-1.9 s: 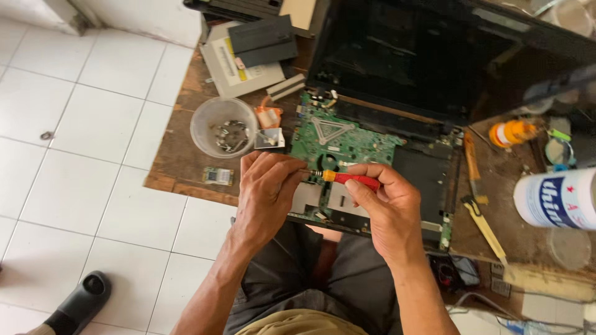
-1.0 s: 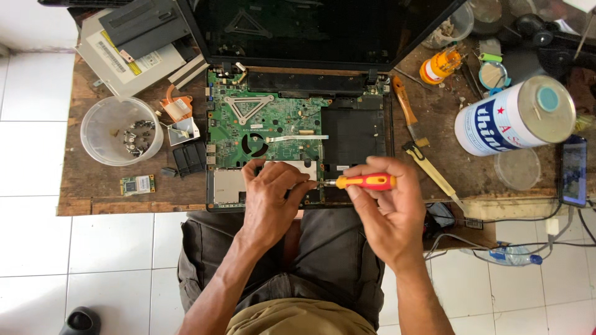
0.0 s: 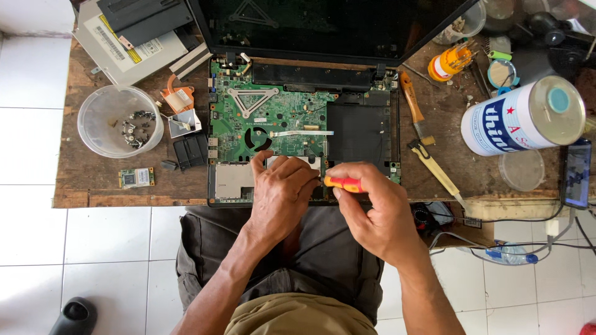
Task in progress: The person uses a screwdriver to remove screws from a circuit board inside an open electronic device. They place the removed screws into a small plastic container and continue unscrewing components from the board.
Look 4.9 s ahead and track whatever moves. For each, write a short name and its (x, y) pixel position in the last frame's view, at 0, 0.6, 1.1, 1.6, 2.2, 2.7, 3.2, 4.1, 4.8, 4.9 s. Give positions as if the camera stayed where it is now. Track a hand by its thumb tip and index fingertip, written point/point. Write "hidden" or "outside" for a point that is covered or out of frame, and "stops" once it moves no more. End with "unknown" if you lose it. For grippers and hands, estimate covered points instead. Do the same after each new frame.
red and yellow screwdriver: (341, 183) (358, 164) (354, 164) (345, 155) (342, 161) (345, 156) (343, 158) (339, 162) (344, 163) (345, 162)
left hand: (317, 178)/(317, 178) (321, 183)/(314, 173) (319, 188)/(315, 177) (318, 187)/(314, 176) (317, 188)/(315, 175) (318, 187)/(315, 173) (317, 188)/(314, 173) (318, 191)/(315, 176) (334, 203)/(332, 179) (333, 210)/(333, 182)
right hand: (337, 189)/(333, 173) (351, 168)/(358, 150) (346, 169)/(352, 150) (332, 159)/(335, 142) (336, 167)/(332, 146) (334, 160)/(333, 140) (330, 158)/(338, 143) (337, 167)/(334, 153) (336, 171)/(341, 150) (344, 167)/(348, 159)

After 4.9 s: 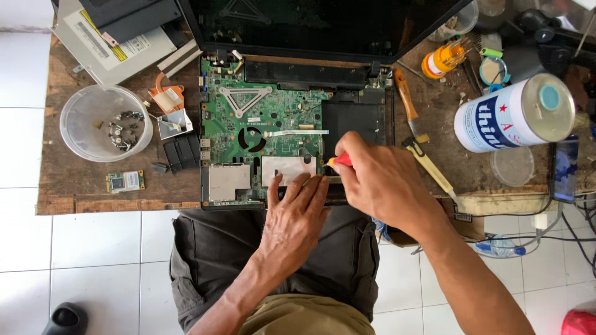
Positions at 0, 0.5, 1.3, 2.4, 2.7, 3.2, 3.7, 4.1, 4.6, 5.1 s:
red and yellow screwdriver: (340, 161) (339, 162) (373, 155) (186, 127) (138, 122) (139, 124) (184, 104) (246, 134) (325, 168) (357, 189)
clear round plastic container of screws: (106, 124) (106, 124) (106, 124) (116, 124) (120, 124) (125, 124) (107, 120) stops
left hand: (329, 209)/(328, 181) (328, 218)/(327, 182) (340, 239)/(341, 216) (153, 155)/(53, 117) (158, 156)/(56, 115) (161, 155)/(60, 115) (115, 142)/(34, 110) (183, 144)/(203, 133) (261, 155)/(269, 159) (310, 188)/(307, 191)
right hand: (339, 166)/(343, 158) (331, 168)/(342, 160) (362, 155)/(368, 151) (180, 134)/(174, 117) (133, 124)/(124, 112) (132, 124)/(121, 116) (178, 109)/(184, 99) (241, 140)/(247, 122) (322, 174)/(327, 159) (354, 196)/(362, 175)

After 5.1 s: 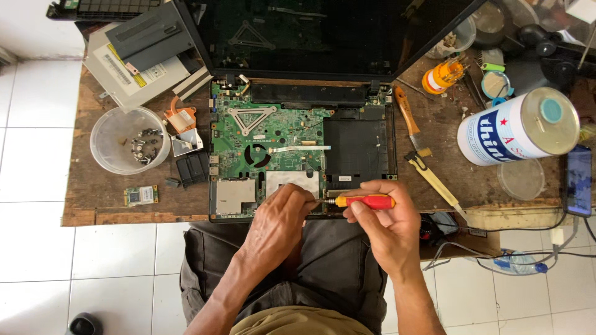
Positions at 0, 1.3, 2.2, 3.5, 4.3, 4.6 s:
red and yellow screwdriver: (358, 201) (355, 207) (365, 156) (350, 169) stops
left hand: (313, 200)/(310, 203) (316, 210)/(317, 211) (326, 212)/(316, 179) stops
right hand: (355, 208)/(363, 187) (349, 210)/(350, 198) (360, 160)/(361, 144) (344, 172)/(344, 158) stops

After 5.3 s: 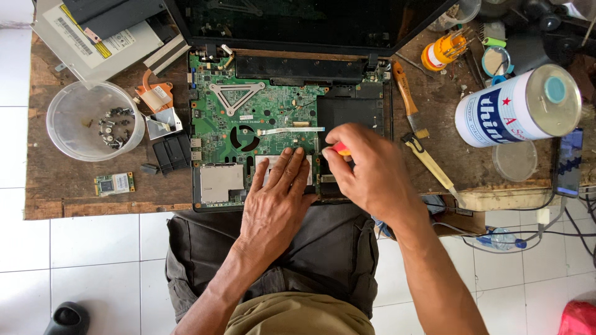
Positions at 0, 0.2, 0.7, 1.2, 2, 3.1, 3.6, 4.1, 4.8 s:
left hand: (317, 198)/(308, 163) (318, 196)/(308, 162) (348, 226)/(337, 191) (361, 238)/(356, 196) (344, 245)/(356, 212) (328, 241)/(325, 203) (330, 241)/(327, 202) (322, 214)/(307, 166) (316, 214)/(308, 168)
right hand: (327, 147)/(325, 139) (324, 146)/(328, 138) (323, 145)/(328, 131) (316, 150)/(324, 134) (312, 141)/(327, 124) (326, 142)/(327, 123) (315, 141)/(331, 125) (319, 152)/(328, 133) (312, 147)/(332, 130)

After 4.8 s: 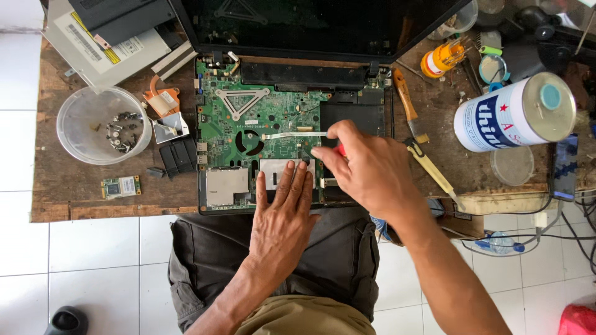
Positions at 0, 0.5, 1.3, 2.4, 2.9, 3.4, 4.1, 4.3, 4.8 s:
red and yellow screwdriver: (340, 149) (332, 152) (375, 136) (372, 168) (364, 160) (274, 137) (160, 125) stops
clear round plastic container of screws: (104, 125) (104, 125) (104, 125) (104, 125) (104, 125) (104, 129) (131, 135) stops
left hand: (318, 218)/(310, 173) (319, 218)/(310, 173) (305, 219)/(296, 185) (312, 226)/(315, 199) (220, 202)/(197, 178) (104, 161)/outside (142, 167)/(40, 133) stops
right hand: (315, 152)/(334, 136) (330, 159)/(331, 143) (369, 133)/(383, 119) (371, 166)/(378, 160) (366, 161)/(373, 155) (271, 143)/(277, 133) (157, 132)/(161, 119) stops

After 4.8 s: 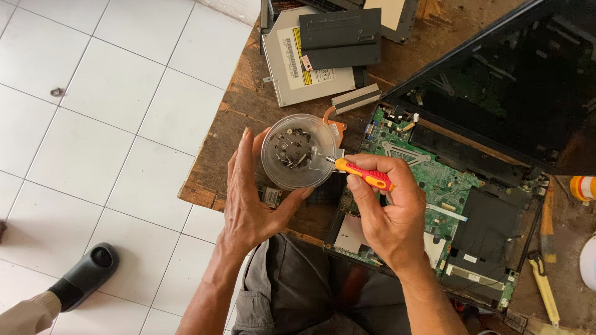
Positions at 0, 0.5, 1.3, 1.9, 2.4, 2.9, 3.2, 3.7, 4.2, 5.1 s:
red and yellow screwdriver: (358, 171) (349, 169) (336, 172) (328, 167) (358, 169) (456, 220) (489, 258) (503, 284) (510, 298) (531, 307)
left hand: (306, 189)/(248, 133) (307, 191)/(249, 136) (307, 190)/(250, 136) (310, 192)/(252, 138) (308, 187)/(248, 129) (342, 210)/(335, 173) (419, 219)/(421, 210) (438, 261)/(446, 253) (435, 269)/(479, 265) (457, 269)/(491, 263)
right hand: (353, 178)/(357, 164) (346, 174)/(347, 164) (331, 176)/(331, 166) (327, 168)/(323, 157) (352, 174)/(353, 159) (454, 228)/(460, 215) (486, 266)/(496, 247) (502, 291)/(516, 272) (509, 301)/(523, 276) (517, 310)/(527, 296)

